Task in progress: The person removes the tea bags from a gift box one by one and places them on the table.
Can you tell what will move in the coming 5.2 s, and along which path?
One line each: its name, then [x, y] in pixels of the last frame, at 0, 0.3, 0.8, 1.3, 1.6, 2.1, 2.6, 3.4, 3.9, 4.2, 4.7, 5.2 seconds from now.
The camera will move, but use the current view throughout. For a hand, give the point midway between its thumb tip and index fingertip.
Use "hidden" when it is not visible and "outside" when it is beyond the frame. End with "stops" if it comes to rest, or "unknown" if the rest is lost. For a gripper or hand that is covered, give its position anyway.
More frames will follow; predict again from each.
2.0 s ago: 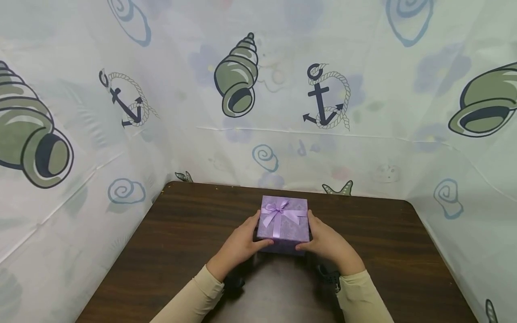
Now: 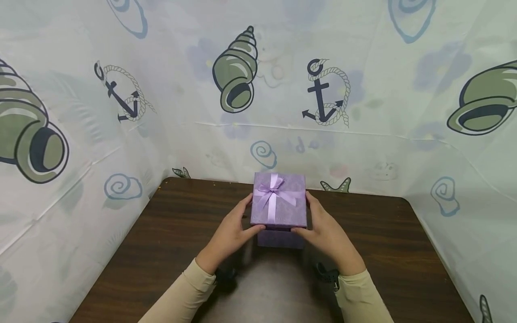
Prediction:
purple gift box lid with bow: [279, 200] [276, 194] [268, 187] [256, 184] [244, 187] [221, 192] [213, 203] [216, 213] stops
left hand: [252, 210] [249, 207] [241, 201] [228, 193] [211, 194] [184, 202] [177, 207] [177, 216] [180, 218] stops
right hand: [293, 210] [290, 206] [281, 204] [270, 207] [259, 211] [237, 217] [225, 225] [231, 228] stops

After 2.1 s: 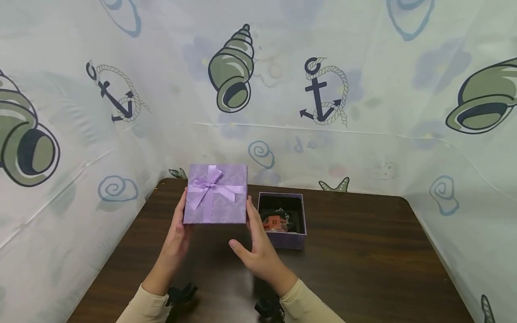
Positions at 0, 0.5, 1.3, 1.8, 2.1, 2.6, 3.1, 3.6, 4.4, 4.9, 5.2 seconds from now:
purple gift box lid with bow: [217, 194] [209, 205] [213, 215] stops
left hand: [179, 204] [173, 209] [173, 218] [176, 220] [177, 221] [178, 222] [178, 222] [176, 218] [190, 211] [200, 200] [208, 195]
right hand: [234, 219] [222, 227] [228, 230] stops

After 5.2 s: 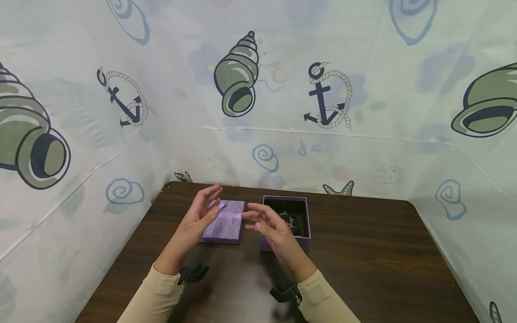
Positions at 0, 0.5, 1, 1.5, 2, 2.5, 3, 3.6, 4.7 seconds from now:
left hand: [213, 198] [235, 194] [258, 201] [265, 211] [268, 214] [268, 215] unknown
right hand: [245, 214] [258, 199] [268, 195] [274, 195] [278, 193] [274, 201] [271, 205] [267, 219] [272, 211]

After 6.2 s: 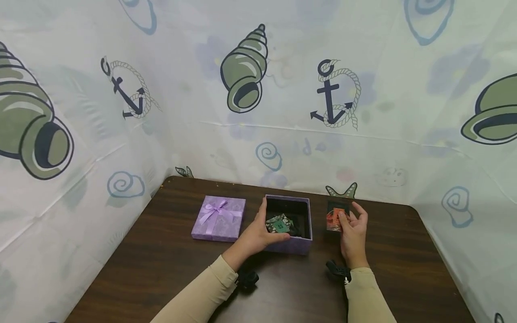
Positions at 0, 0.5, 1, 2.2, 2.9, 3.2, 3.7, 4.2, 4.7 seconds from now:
orange and black tea bag: [338, 216] [342, 213] [348, 212] [340, 217] stops
right hand: [341, 206] [341, 208] [343, 208] [333, 216] [339, 211] [343, 206] [339, 197] [321, 204] [304, 225]

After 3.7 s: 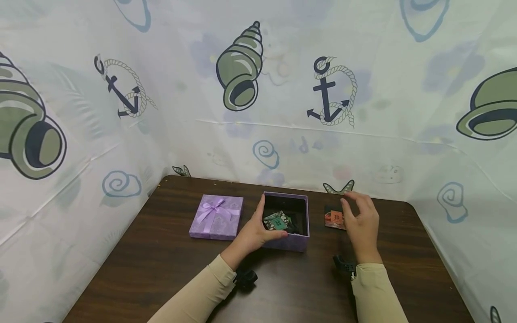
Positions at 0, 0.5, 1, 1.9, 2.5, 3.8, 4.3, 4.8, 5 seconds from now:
teal and black tea bag: [278, 222] [278, 222] [278, 222] [278, 222] [275, 222] [270, 223] [272, 221] [275, 215] [276, 211]
right hand: [336, 196] [318, 203] [300, 224] [277, 222] [271, 219] [268, 221] [269, 216] [271, 205] [273, 202]

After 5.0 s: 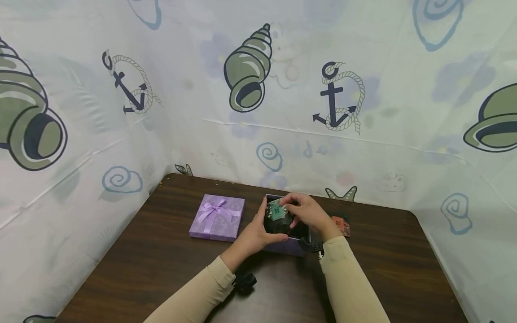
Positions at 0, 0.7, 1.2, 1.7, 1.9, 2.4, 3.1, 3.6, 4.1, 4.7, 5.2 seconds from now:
teal and black tea bag: [278, 214] [278, 215] [279, 216] [302, 208] [314, 208] [332, 215] [357, 220] [369, 224] stops
right hand: [275, 205] [278, 207] [280, 213] [307, 205] [319, 206] [335, 209] [359, 214] [372, 219] [369, 220] [359, 225] [353, 224]

